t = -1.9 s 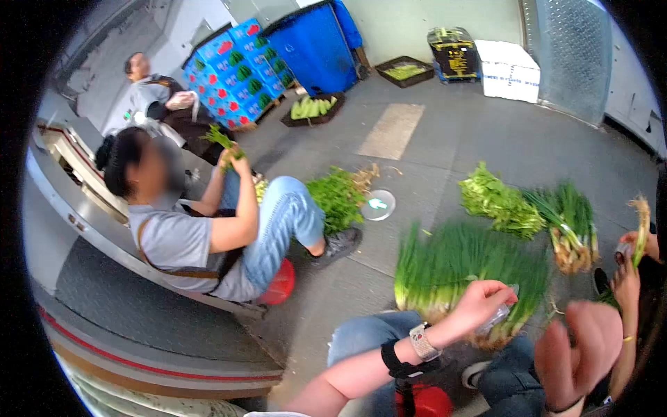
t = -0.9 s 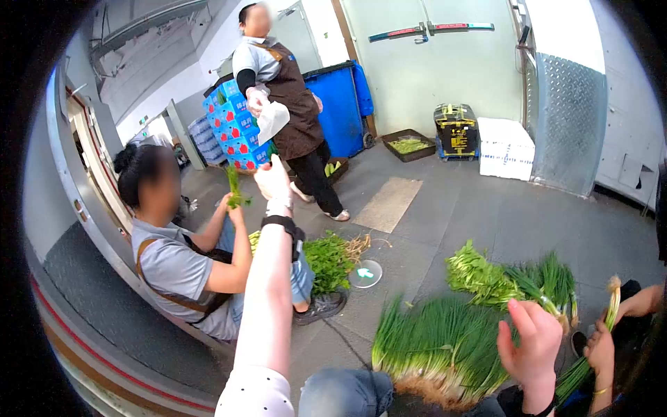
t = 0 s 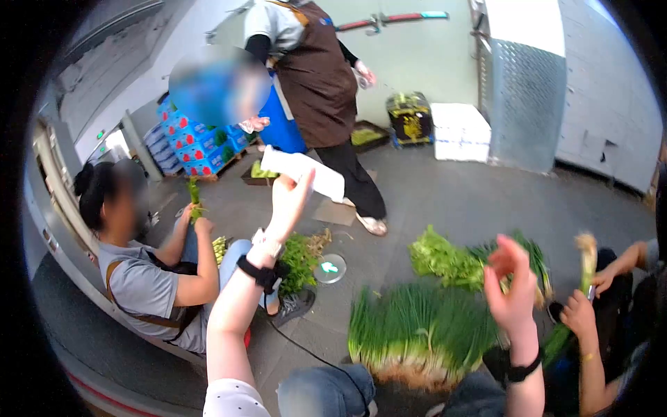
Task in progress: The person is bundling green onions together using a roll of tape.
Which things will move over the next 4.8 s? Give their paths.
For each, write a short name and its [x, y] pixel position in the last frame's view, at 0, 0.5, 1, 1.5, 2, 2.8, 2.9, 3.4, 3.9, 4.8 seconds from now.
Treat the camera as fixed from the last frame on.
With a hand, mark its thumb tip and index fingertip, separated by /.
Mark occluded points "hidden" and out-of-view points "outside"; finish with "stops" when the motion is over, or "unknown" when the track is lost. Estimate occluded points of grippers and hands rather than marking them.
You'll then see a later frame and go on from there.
white paper tissue: [304, 173] [473, 380] [473, 388] [463, 387] [462, 389] [468, 385] [470, 388] [474, 388] [475, 386] [466, 385]
left hand: [312, 170]/[310, 181] [475, 378]/[477, 378] [452, 392]/[473, 380] [467, 385]/[469, 385] [469, 366]/[463, 377] [475, 371]/[465, 382] [476, 369]/[468, 381] [473, 386]/[479, 387] [476, 378]/[484, 378] [477, 375]/[461, 386]
right hand: [489, 269]/[499, 240] [611, 257]/[601, 225] [541, 270]/[534, 237] [487, 277]/[488, 250] [475, 268]/[483, 244] [496, 264]/[502, 235] [491, 266]/[501, 237] [513, 264]/[532, 238] [511, 255]/[532, 230] [475, 273]/[494, 247]

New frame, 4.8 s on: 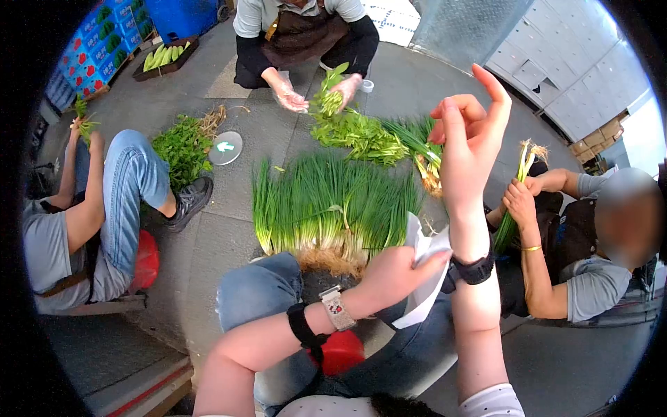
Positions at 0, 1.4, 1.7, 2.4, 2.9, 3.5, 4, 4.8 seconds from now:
roll of clear tape: hidden hidden hidden hidden [368, 257] [330, 249] [345, 248] [366, 256]
white paper tissue: [424, 271] [429, 305] [409, 264] [359, 266] [468, 167] [406, 336] [382, 376] [380, 357]
left hand: [439, 258]/[416, 273] [439, 289]/[423, 301] [414, 266]/[410, 255] [364, 254]/[375, 235] [354, 195]/[380, 227] [324, 190]/[326, 224] [357, 195]/[352, 225] [369, 224]/[375, 211]
right hand: [448, 102]/[475, 73] [570, 154]/[539, 106] [526, 153]/[466, 92] [359, 266]/[344, 214] [497, 156]/[484, 151] [435, 351]/[425, 359] [406, 371]/[398, 368] [483, 356]/[494, 344]

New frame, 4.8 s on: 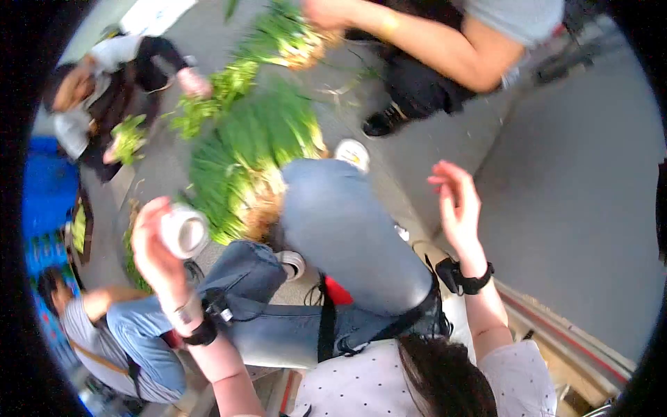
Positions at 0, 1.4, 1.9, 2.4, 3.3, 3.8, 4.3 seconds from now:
roll of clear tape: [183, 230] [190, 236] [205, 242] [200, 242] [152, 261] [154, 256] [156, 257]
bunch of green onions: hidden hidden hidden hidden [214, 176] [214, 176] [201, 165]
left hand: [147, 222]/[157, 199] [169, 220]/[176, 207] [179, 210]/[200, 207] [180, 212]/[198, 216] [136, 250]/[148, 250] [139, 250]/[153, 250] [140, 246]/[153, 245]
right hand: [445, 188]/[443, 165] [193, 200]/[202, 200] [190, 197]/[193, 199] [174, 202]/[178, 201] [243, 173]/[233, 180] [246, 195]/[239, 197] [218, 173]/[206, 172]

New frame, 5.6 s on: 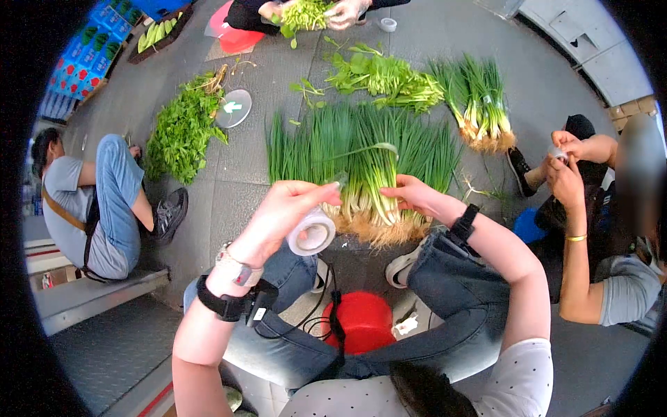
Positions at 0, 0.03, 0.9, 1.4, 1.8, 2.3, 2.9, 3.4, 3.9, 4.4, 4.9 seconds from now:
roll of clear tape: [312, 232] [313, 234] [361, 240] [361, 234] [346, 219] [303, 205] [334, 196] [344, 191] [372, 257] [415, 266] [374, 273]
bunch of green onions: [381, 177] [382, 174] [408, 175] [414, 183] [437, 182] [457, 174] [429, 160] [443, 159] [517, 225] [505, 222] [517, 196]
small bunch of green onions: [360, 182] [360, 179] [363, 162] [361, 170] [323, 178] [272, 173] [321, 163] [332, 159] hidden hidden hidden
left hand: [332, 187]/[336, 202] [336, 189]/[339, 204] [376, 189]/[387, 206] [375, 180]/[390, 190] [338, 174]/[349, 178] [285, 169]/[295, 170] [338, 166]/[341, 169] [358, 161]/[360, 169] [398, 214]/[405, 210] [452, 234]/[464, 218] [402, 214]/[415, 218]
right hand: [381, 188]/[380, 185] [382, 189]/[380, 185] [392, 217]/[388, 180] [396, 202]/[394, 177] [430, 166]/[419, 170] [451, 160]/[439, 161] [432, 163]/[430, 140] [469, 145]/[417, 140] [468, 190]/[469, 155] [460, 182]/[448, 159] [496, 106]/[477, 91]

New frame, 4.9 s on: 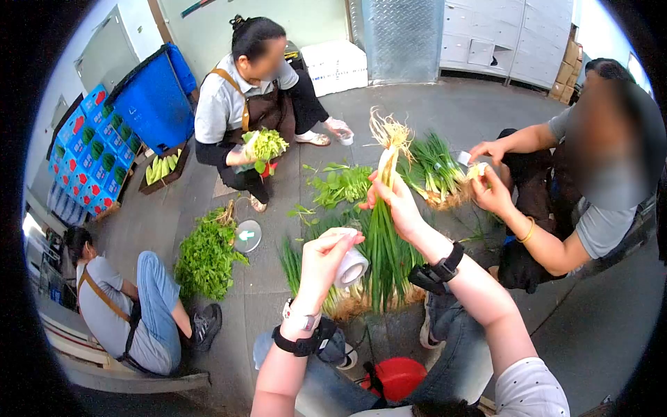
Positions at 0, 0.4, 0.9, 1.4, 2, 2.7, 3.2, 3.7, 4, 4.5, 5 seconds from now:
roll of clear tape: [350, 268] [352, 262] [359, 263] [359, 261] [360, 259] [359, 265] [353, 263] [353, 258] stops
bunch of green onions: [385, 208] [359, 232] [365, 233] [370, 236] [369, 236] [369, 240] [374, 235] [362, 236] [373, 213] [375, 218] [359, 224]
left hand: [350, 236]/[359, 239] [350, 232]/[357, 228] [351, 229]/[361, 231] [352, 226]/[360, 228] [359, 225]/[367, 229] [357, 230]/[367, 233] [355, 230]/[362, 230] [352, 226]/[360, 225] [351, 230]/[356, 227] [354, 225]/[358, 228] [345, 223]/[348, 229]
right hand: [374, 182]/[370, 179] [349, 230]/[348, 212] [356, 239]/[356, 218] [363, 213]/[358, 198] [368, 209]/[359, 200] [375, 228]/[374, 223] [372, 217]/[363, 221] [361, 234]/[350, 227] [364, 215]/[367, 207] [368, 221]/[371, 214] [365, 228]/[349, 207]

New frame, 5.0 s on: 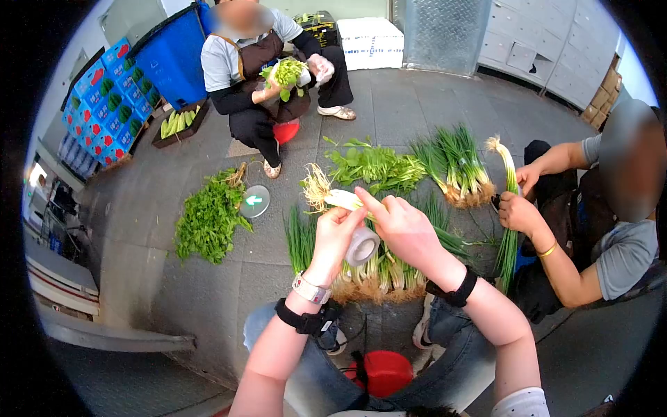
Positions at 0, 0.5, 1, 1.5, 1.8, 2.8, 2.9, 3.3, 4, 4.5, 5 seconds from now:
roll of clear tape: [362, 246] [359, 244] [345, 245] [342, 254] [333, 235] [347, 234] [347, 233] [350, 236] [340, 238] [335, 246] [345, 238]
bunch of green onions: [377, 214] [374, 212] [380, 222] [375, 243] [359, 225] [359, 211] [357, 208] [370, 206] [381, 227] [366, 236] [365, 211]
left hand: [362, 209]/[364, 216] [364, 211]/[366, 214] [356, 215]/[360, 202] [364, 229]/[370, 217] [342, 203]/[347, 202] [350, 194]/[350, 199] [351, 193]/[348, 198] [359, 206]/[358, 200] [350, 220]/[360, 189] [351, 228]/[353, 224] [357, 203]/[352, 207]
right hand: [383, 219]/[369, 193] [375, 221]/[371, 197] [376, 214]/[363, 213] [377, 225]/[361, 240] [401, 211]/[389, 220] [370, 222]/[359, 193] [372, 222]/[360, 194] [376, 221]/[370, 189] [384, 230]/[353, 217] [378, 237]/[353, 234] [367, 226]/[370, 192]

